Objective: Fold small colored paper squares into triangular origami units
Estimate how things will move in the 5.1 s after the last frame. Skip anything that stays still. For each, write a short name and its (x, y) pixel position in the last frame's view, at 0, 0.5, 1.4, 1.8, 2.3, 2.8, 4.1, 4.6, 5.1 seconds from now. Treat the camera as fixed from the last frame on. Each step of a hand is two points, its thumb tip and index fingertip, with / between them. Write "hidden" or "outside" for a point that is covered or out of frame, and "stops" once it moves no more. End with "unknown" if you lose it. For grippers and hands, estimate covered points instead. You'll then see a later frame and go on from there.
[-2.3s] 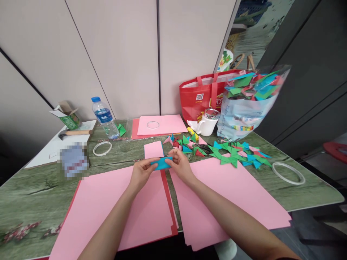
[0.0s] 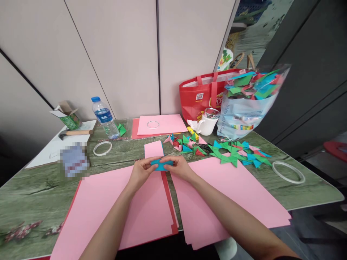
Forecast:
small blue origami paper: (162, 165) (160, 163) (164, 158) (161, 158) (157, 163) (159, 163) (162, 160) (161, 163) (159, 163)
left hand: (160, 165)/(161, 156) (164, 169)/(160, 157) (159, 162)/(160, 156) (156, 159)/(156, 158) (159, 162)/(152, 149) (157, 161)/(157, 156) (161, 167)/(162, 157) (161, 166)/(160, 161) (159, 163)/(158, 162)
right hand: (165, 167)/(160, 162) (164, 165)/(160, 161) (167, 161)/(165, 150) (169, 155)/(161, 157) (160, 173)/(157, 159) (164, 161)/(162, 164) (165, 163)/(168, 158) (164, 164)/(165, 159) (162, 165)/(163, 159)

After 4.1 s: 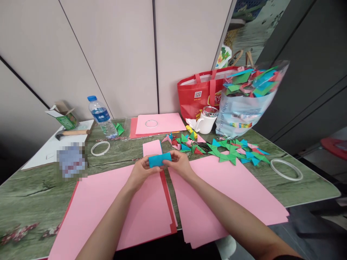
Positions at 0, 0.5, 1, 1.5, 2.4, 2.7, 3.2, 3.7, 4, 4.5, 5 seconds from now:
left hand: (160, 167)/(160, 156) (159, 166)/(158, 160) (158, 163)/(156, 161) (159, 165)/(157, 163) (158, 162)/(159, 161) (159, 163)/(158, 161) (158, 163)/(158, 162) (158, 162)/(158, 160) (158, 163)/(159, 160) (159, 164)/(159, 163) (159, 163)/(159, 163)
right hand: (164, 162)/(166, 158) (162, 163)/(163, 158) (160, 165)/(161, 158) (160, 162)/(161, 161) (161, 162)/(162, 160) (161, 163)/(162, 160) (162, 162)/(163, 160) (162, 161)/(164, 160) (163, 160)/(164, 160) (162, 164)/(161, 163) (160, 169)/(161, 160)

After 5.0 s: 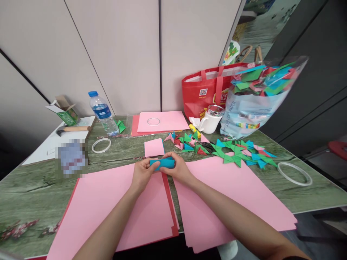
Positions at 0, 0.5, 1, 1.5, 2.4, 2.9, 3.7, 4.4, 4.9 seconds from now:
small blue origami paper: (162, 164) (161, 163) (159, 162) (155, 159) (162, 163) (162, 163) (164, 161) (159, 160) (162, 161)
left hand: (161, 163)/(160, 162) (159, 162)/(159, 162) (157, 160)/(156, 159) (154, 158)/(153, 156) (163, 165)/(162, 160) (165, 169)/(161, 164) (161, 165)/(160, 157) (162, 162)/(162, 155) (163, 163)/(164, 155)
right hand: (162, 168)/(163, 159) (161, 170)/(163, 162) (164, 169)/(164, 157) (172, 165)/(167, 155) (165, 165)/(162, 165) (165, 165)/(161, 165) (169, 162)/(165, 159) (162, 168)/(159, 161) (161, 174)/(158, 159)

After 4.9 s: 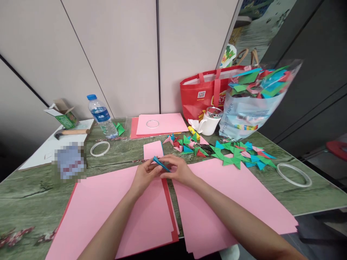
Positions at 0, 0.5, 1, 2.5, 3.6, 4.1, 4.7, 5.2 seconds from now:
small blue origami paper: (161, 164) (161, 163) (169, 160) (161, 159) (162, 160) (161, 160) (160, 161) (162, 164)
left hand: (163, 166)/(163, 158) (160, 165)/(162, 155) (161, 172)/(170, 165) (159, 163)/(157, 163) (160, 166)/(158, 165) stops
right hand: (160, 177)/(157, 162) (165, 164)/(162, 154) (168, 159)/(168, 154) (162, 172)/(161, 159) (162, 171)/(163, 161) (163, 168)/(164, 162) (166, 170)/(161, 160) (165, 164)/(165, 156)

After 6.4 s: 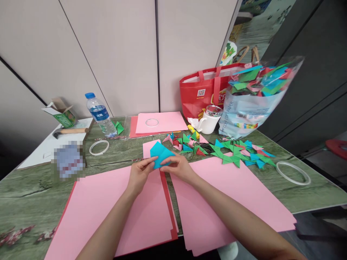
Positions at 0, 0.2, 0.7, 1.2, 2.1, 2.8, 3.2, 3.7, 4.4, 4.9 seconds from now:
right hand: (161, 169)/(161, 165) (163, 162)/(166, 160) (163, 162)/(167, 160) (164, 161)/(167, 161) (163, 167)/(163, 161) (172, 156)/(170, 151) (166, 161)/(163, 158) (164, 169)/(158, 165) (162, 165)/(166, 162) (163, 165)/(166, 161)

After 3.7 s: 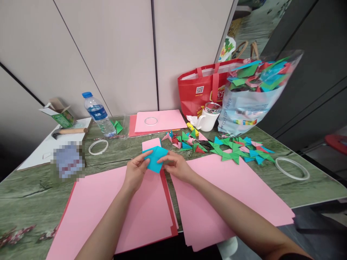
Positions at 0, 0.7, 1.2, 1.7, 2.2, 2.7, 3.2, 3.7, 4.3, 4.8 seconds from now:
left hand: (152, 159)/(153, 151) (157, 163)/(158, 150) (161, 166)/(157, 150) (159, 163)/(157, 150) (160, 166)/(156, 150) (158, 164)/(155, 149) (158, 165)/(158, 154) (155, 160)/(154, 152) (155, 161)/(154, 153) (157, 164)/(155, 152)
right hand: (163, 167)/(157, 163) (161, 164)/(165, 161) (162, 163)/(165, 159) (162, 163)/(162, 160) (161, 165)/(163, 160) (165, 161)/(165, 151) (170, 153)/(166, 153) (166, 160)/(163, 157) (162, 170)/(158, 163) (161, 173)/(161, 167)

